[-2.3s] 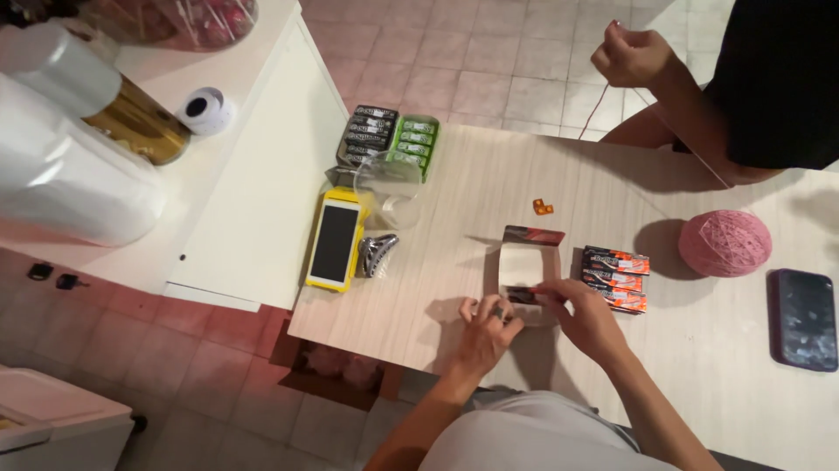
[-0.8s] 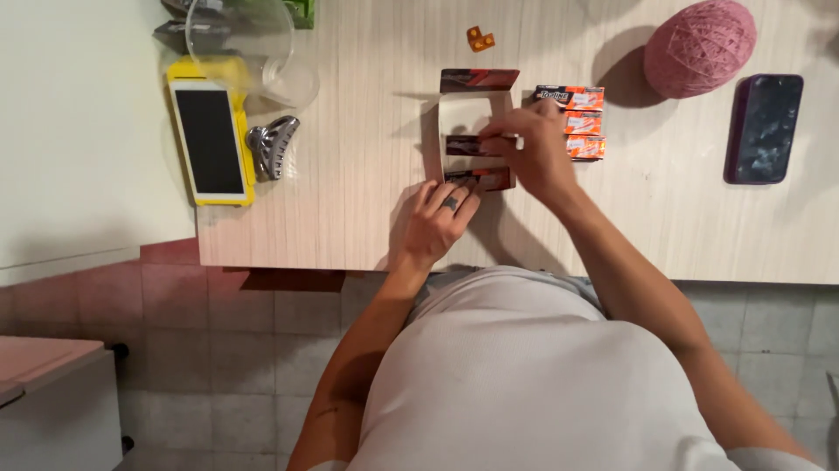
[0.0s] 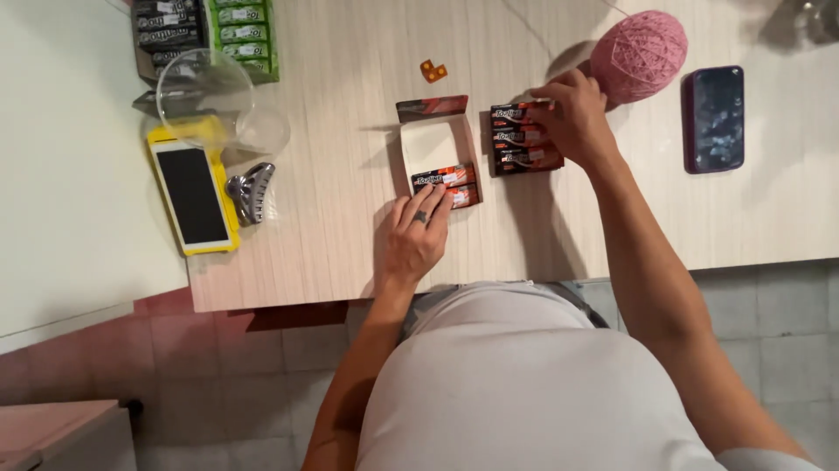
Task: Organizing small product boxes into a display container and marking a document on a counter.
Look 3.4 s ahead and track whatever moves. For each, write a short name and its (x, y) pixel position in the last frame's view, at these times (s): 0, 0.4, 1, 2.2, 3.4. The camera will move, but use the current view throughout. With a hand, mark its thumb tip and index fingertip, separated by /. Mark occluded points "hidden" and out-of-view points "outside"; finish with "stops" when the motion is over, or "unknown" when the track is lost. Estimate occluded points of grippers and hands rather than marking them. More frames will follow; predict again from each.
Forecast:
black and orange candy pack: (524, 114) (520, 105) (436, 162) hidden (443, 167)
black and orange candy pack: (528, 160) (528, 160) (528, 160) (495, 153) (438, 147)
left hand: (444, 208)/(452, 197) (438, 210)/(449, 201) (437, 215)/(447, 203) (458, 224)/(450, 169) (379, 240)/(374, 221)
right hand: (534, 109)/(535, 93) (532, 111)/(537, 98) (442, 163)/(442, 153) (514, 155)/(508, 149) (534, 268)/(532, 231)

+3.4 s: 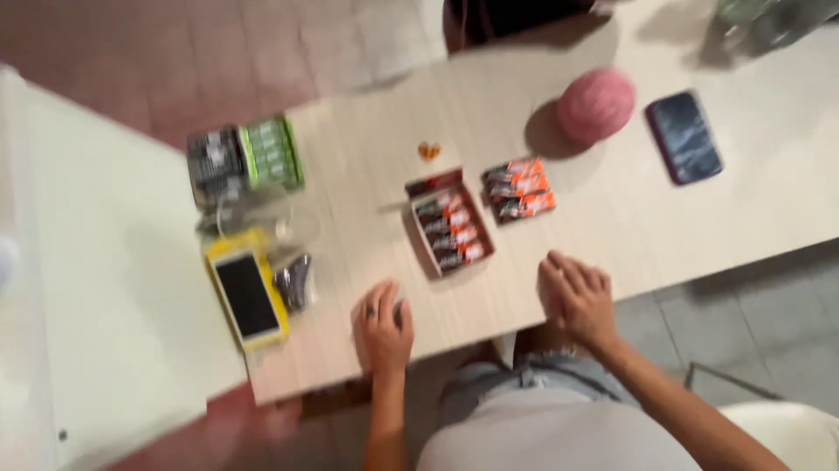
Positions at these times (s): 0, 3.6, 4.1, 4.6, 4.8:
left hand: (405, 299)/(397, 283) (398, 303)/(393, 302) (401, 303)/(398, 299) (430, 306)/(391, 297) (432, 314)/(409, 305)
right hand: (555, 297)/(542, 262) (558, 229)/(568, 233) (596, 262)/(597, 265) (627, 275)/(638, 268) (631, 281)/(636, 272)

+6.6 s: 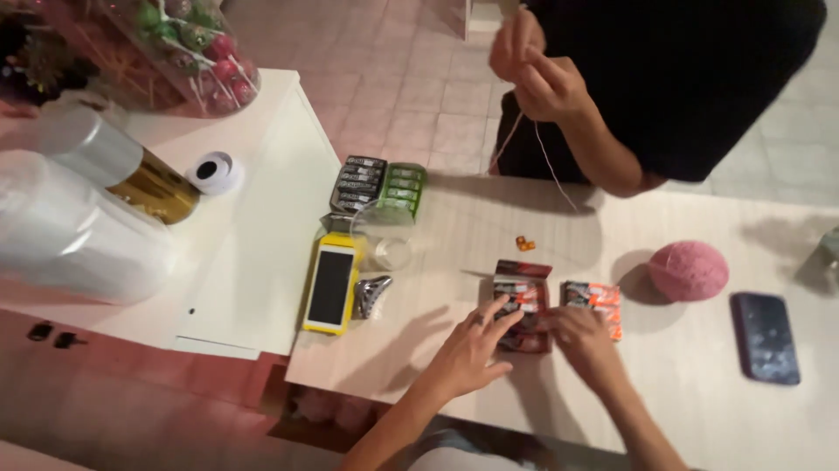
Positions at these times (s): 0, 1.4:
left hand: (506, 369)/(517, 316) (547, 352)/(550, 344)
right hand: (552, 337)/(544, 327) (603, 333)/(604, 323)

